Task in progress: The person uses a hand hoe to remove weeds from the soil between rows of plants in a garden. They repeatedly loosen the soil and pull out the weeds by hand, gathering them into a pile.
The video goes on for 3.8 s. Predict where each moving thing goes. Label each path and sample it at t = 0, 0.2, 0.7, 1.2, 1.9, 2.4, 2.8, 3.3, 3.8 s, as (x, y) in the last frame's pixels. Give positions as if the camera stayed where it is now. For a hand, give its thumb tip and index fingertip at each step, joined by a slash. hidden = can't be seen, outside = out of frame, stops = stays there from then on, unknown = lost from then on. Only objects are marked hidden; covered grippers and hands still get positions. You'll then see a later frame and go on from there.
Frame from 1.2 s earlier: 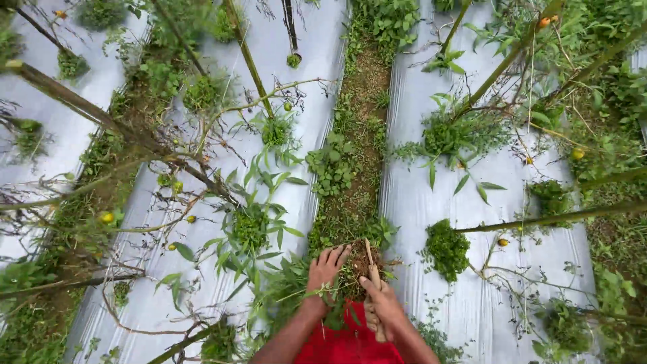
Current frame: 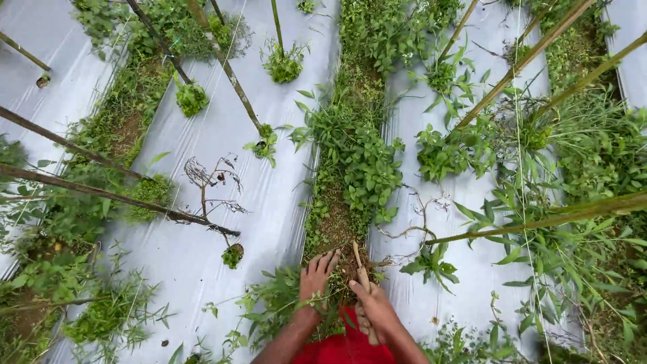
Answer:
wooden-handled hand hoe: (364, 285) (382, 191) (388, 44) outside outside outside outside outside outside
bunch of weeds with soil-covered roots: (315, 287) (331, 214) (350, 92) (356, 5) outside outside outside outside outside
left hand: (323, 281)/(338, 250) (347, 226)/(352, 187) (347, 92)/(364, 66) (363, 8)/outside outside outside outside outside outside
right hand: (353, 282)/(357, 290) (370, 196)/(379, 205) (377, 43)/(383, 50) outside outside outside outside outside outside

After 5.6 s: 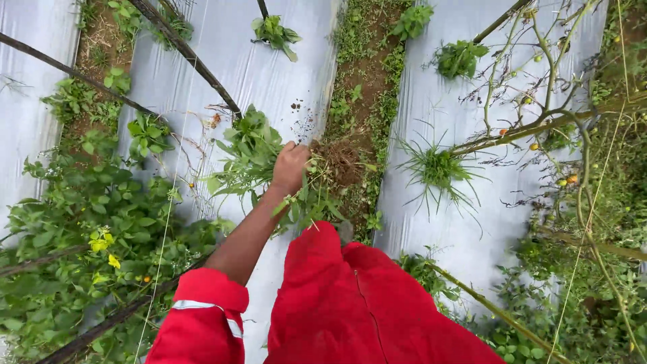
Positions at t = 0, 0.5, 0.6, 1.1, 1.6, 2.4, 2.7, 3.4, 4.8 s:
wooden-handled hand hoe: hidden (359, 157) (359, 157) (359, 157) (367, 180) (386, 114) (405, 64) outside outside
bunch of weeds with soil-covered roots: (295, 174) (316, 174) (322, 159) (327, 187) (327, 182) (325, 140) (324, 100) outside outside
left hand: (311, 153)/(310, 156) (342, 163)/(336, 167) (347, 156)/(339, 161) (345, 187)/(341, 189) (343, 183)/(341, 186) (349, 133)/(343, 135) (347, 94)/(341, 97) outside outside

